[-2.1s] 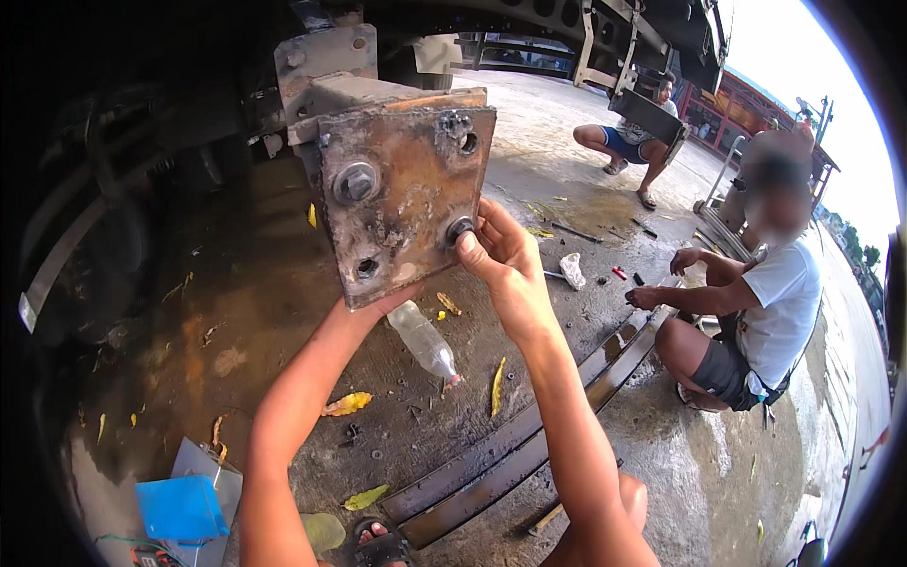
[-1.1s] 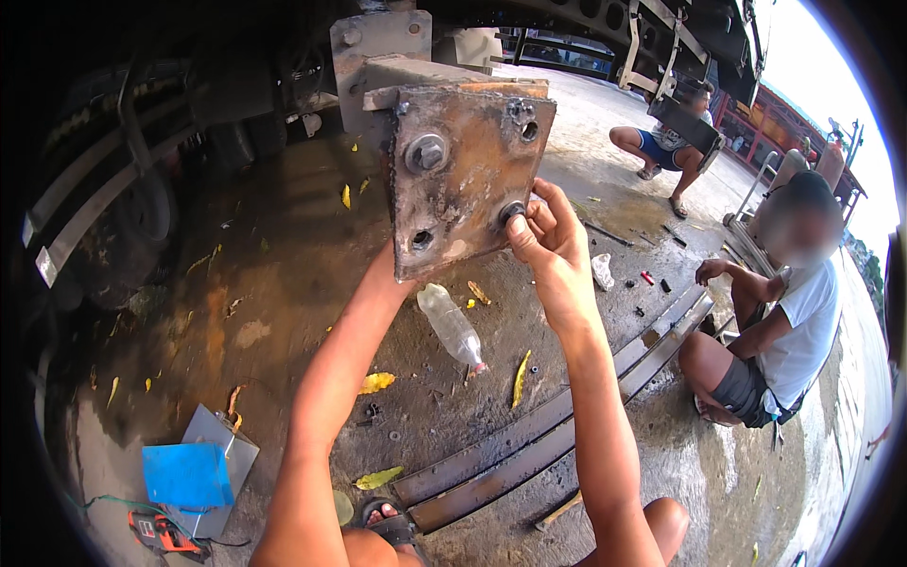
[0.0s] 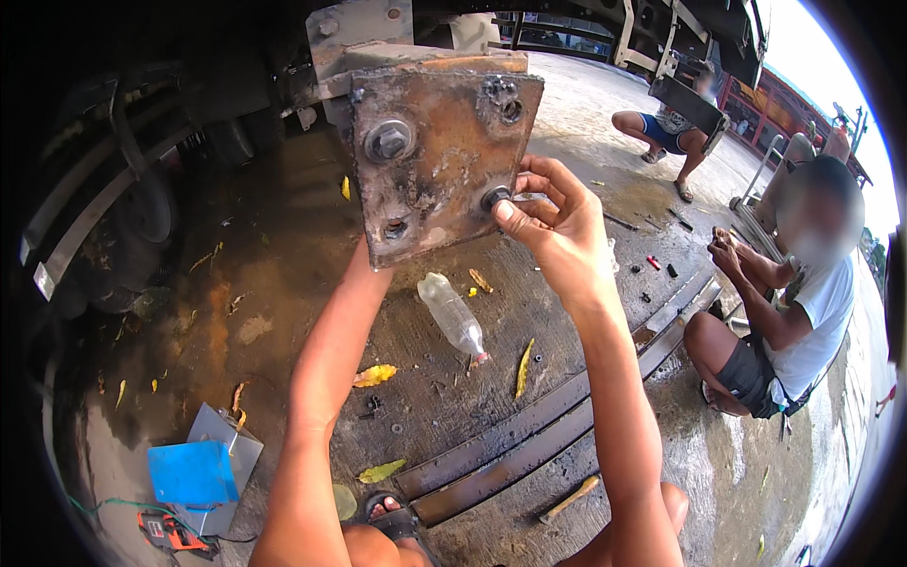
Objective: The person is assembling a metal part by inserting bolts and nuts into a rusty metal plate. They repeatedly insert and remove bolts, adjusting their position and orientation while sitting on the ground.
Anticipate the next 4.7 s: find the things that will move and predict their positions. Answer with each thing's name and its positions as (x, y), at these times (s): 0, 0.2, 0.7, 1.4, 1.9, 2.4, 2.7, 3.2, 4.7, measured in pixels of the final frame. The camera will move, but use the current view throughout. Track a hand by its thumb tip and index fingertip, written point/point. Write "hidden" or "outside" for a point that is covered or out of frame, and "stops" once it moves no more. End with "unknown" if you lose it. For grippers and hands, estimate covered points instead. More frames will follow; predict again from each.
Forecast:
rusty square metal plate: (441, 162) (446, 164) (449, 162) (440, 160) (437, 159) (445, 162) (433, 160) (424, 154) (414, 151)
left hand: (450, 165)/(469, 132) (456, 170)/(472, 136) (454, 169)/(474, 140) (407, 257)/(414, 211) (428, 235)/(396, 202) (429, 231)/(388, 208) (424, 231)/(383, 208) (424, 232)/(385, 210) (361, 229)/(372, 236)
right hand: (489, 209)/(511, 164) (490, 211)/(509, 168) (495, 206)/(512, 169) (493, 200)/(490, 170) (493, 201)/(491, 165) (497, 197)/(489, 164) (493, 195)/(484, 169) (488, 195)/(481, 166) (479, 196)/(477, 166)

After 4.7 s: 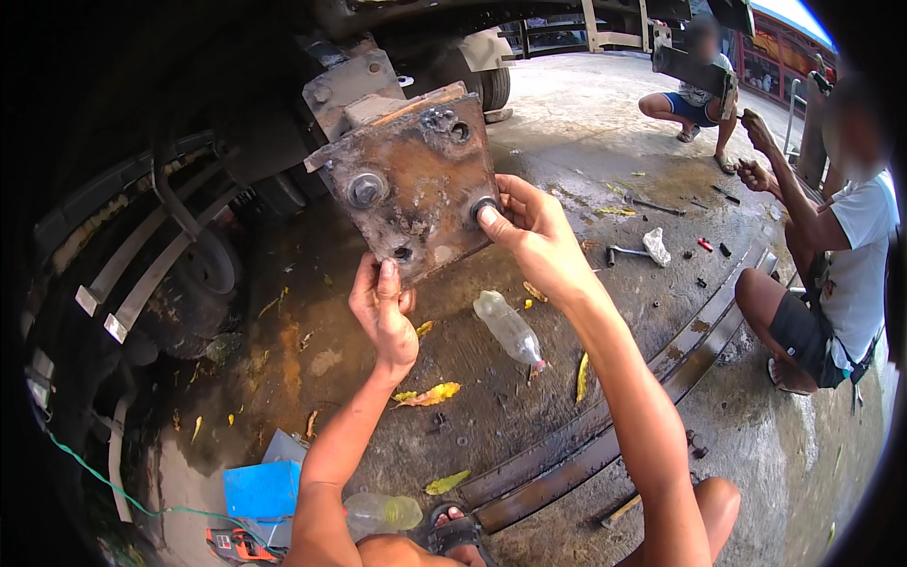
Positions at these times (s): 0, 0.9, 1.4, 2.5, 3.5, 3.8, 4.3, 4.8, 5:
rusty square metal plate: (412, 187) (425, 192) (426, 192) (427, 191) (434, 190) (433, 192) (428, 192) (443, 189) (437, 191)
left hand: (381, 259)/(394, 264) (445, 244)/(458, 228) (459, 230)/(458, 186) (428, 209)/(457, 178) (422, 200)/(461, 174) (464, 214)/(469, 180) (438, 210)/(463, 180) (446, 203)/(468, 178) (440, 211)/(469, 182)

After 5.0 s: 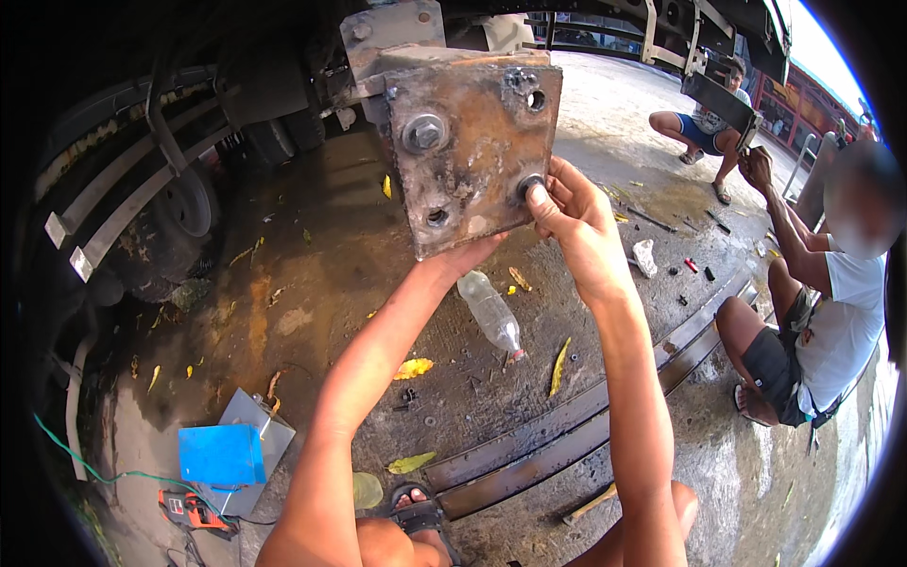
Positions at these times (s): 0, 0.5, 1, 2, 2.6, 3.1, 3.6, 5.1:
rusty square metal plate: (473, 157) (482, 157) (480, 158) (480, 160) (484, 170) (483, 173) (493, 170) (402, 185)
dark hex bolt with washer: (531, 187) (538, 189) (534, 191) (533, 196) (541, 219) (528, 241) (571, 251) hidden
left hand: (469, 179)/(501, 156) (495, 198)/(498, 160) (500, 198)/(504, 163) (489, 195)/(509, 181) (483, 209)/(509, 189) (460, 216)/(500, 200) (456, 206)/(486, 191) (413, 141)/(417, 118)
right hand: (527, 188)/(524, 164) (530, 190)/(530, 165) (529, 189)/(527, 165) (537, 208)/(546, 191) (537, 237)/(550, 214) (524, 257)/(540, 231) (575, 262)/(576, 248) (413, 155)/(444, 145)

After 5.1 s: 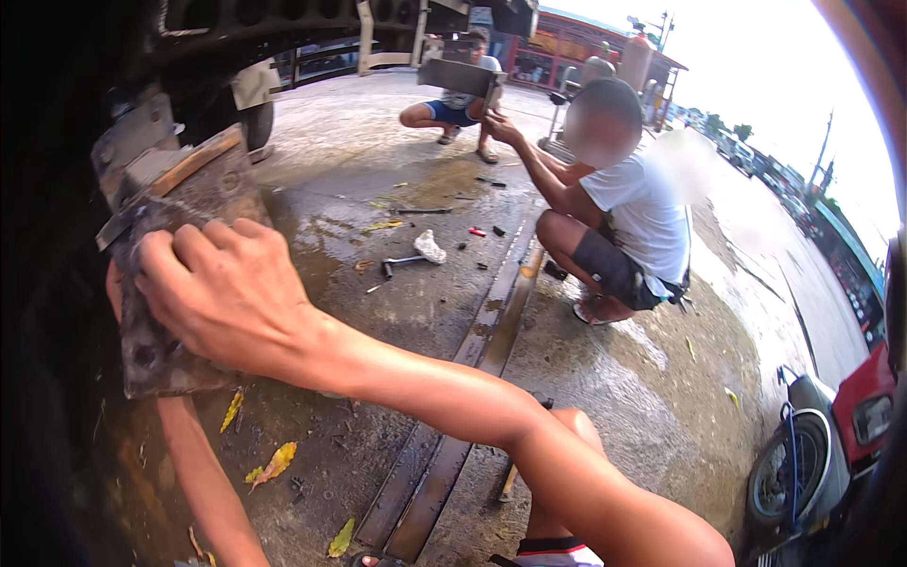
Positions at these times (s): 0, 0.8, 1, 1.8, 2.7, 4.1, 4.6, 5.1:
rusty square metal plate: (177, 305) (184, 307) (181, 308) (183, 313) (191, 303) (196, 316) (181, 318) (179, 320)
gray hex bolt with wide washer: hidden hidden hidden hidden (163, 254) (208, 233) (191, 251) (190, 251)
left hand: (171, 260)/(169, 234) (158, 275)/(154, 249) (161, 277)/(156, 249) (162, 280)/(156, 249) (168, 290)/(156, 256) (152, 264)/(179, 216) (152, 260)/(172, 224) (170, 266)/(170, 230)
right hand: (166, 282)/(184, 263) (174, 280)/(180, 250) (174, 282)/(179, 253) (173, 283)/(179, 251) (178, 271)/(194, 264) (196, 252)/(212, 238) (185, 271)/(199, 252) (182, 275)/(207, 266)

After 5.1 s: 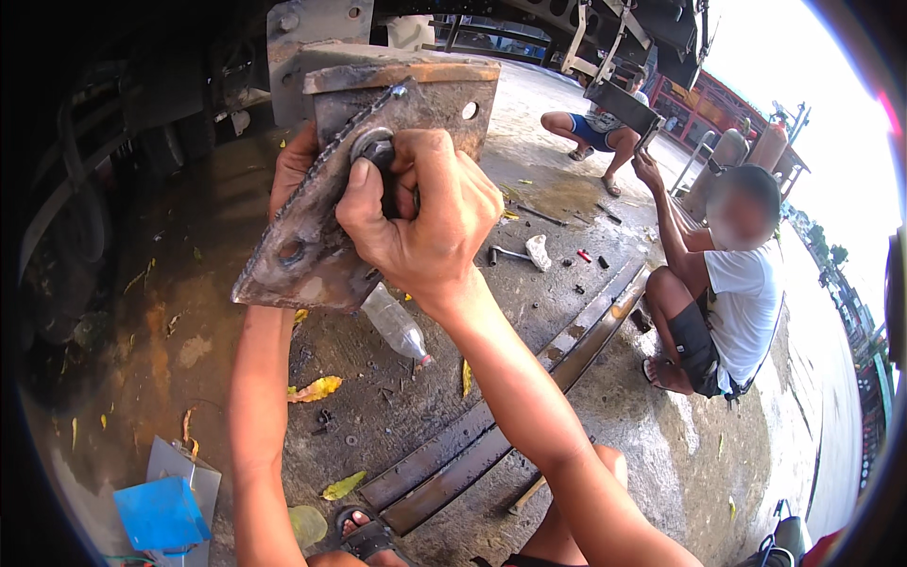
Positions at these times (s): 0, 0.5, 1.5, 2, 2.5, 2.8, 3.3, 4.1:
rusty square metal plate: (329, 215) (339, 224) (337, 243) (337, 226) (350, 227) (400, 174) (430, 172) (418, 161)
gray hex bolt with wide washer: (376, 149) (395, 151) (395, 143) (396, 140) (461, 157) (462, 202) (481, 213) (469, 213)
left hand: (345, 153)/(361, 116) (366, 142)/(376, 107) (370, 437)/(375, 427) (354, 295)/(344, 253) (324, 286)/(299, 248) (421, 125)/(414, 71) (449, 113)/(442, 67) (420, 97)/(423, 55)
right hand: (356, 169)/(395, 173) (370, 160)/(400, 159) (390, 136)/(406, 162) (377, 146)/(407, 147) (441, 170)/(465, 174) (454, 202)/(469, 201) (468, 219)/(485, 218) (458, 224)/(480, 235)

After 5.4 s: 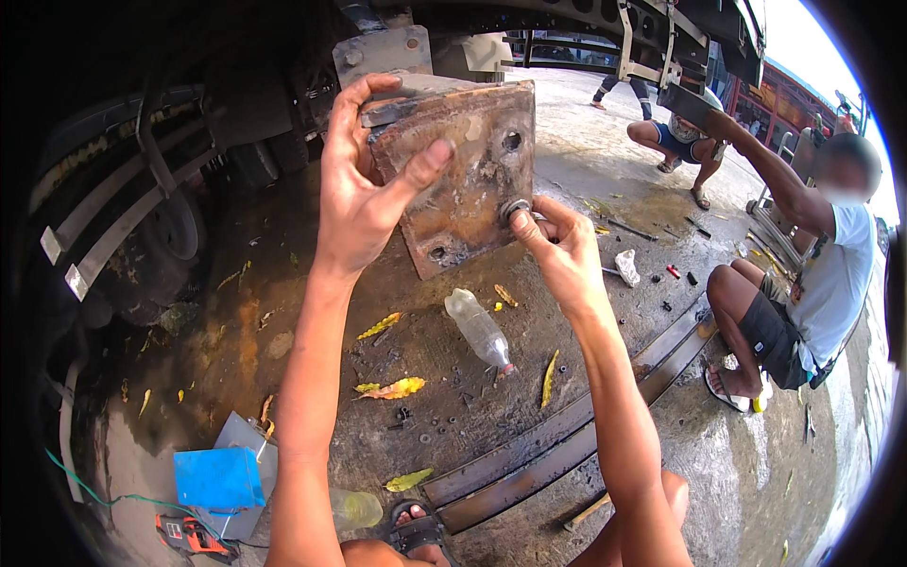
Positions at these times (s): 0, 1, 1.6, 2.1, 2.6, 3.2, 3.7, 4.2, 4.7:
rusty square metal plate: (461, 177) (468, 160) (459, 159) (450, 224) (474, 236) (417, 257) (438, 240) (433, 245) (432, 226)
gray hex bolt with wide washer: (517, 213) (519, 207) (516, 208) (522, 199) (535, 202) (516, 205) (502, 208) (508, 209) (513, 210)
left hand: (444, 151)/(404, 92) (392, 165)/(398, 144) (445, 165)/(415, 159) (422, 223)/(415, 206) (441, 241)/(430, 217) (518, 350)/(517, 344) (574, 388)/(578, 381) (439, 383)/(441, 379) (464, 365)/(465, 362)
right hand: (507, 217)/(510, 213) (506, 215)/(535, 194) (506, 220)/(528, 201) (512, 212)/(533, 185) (520, 211)/(545, 181) (520, 209)/(537, 186) (496, 216)/(509, 197) (516, 216)/(530, 201) (520, 231)/(540, 201)

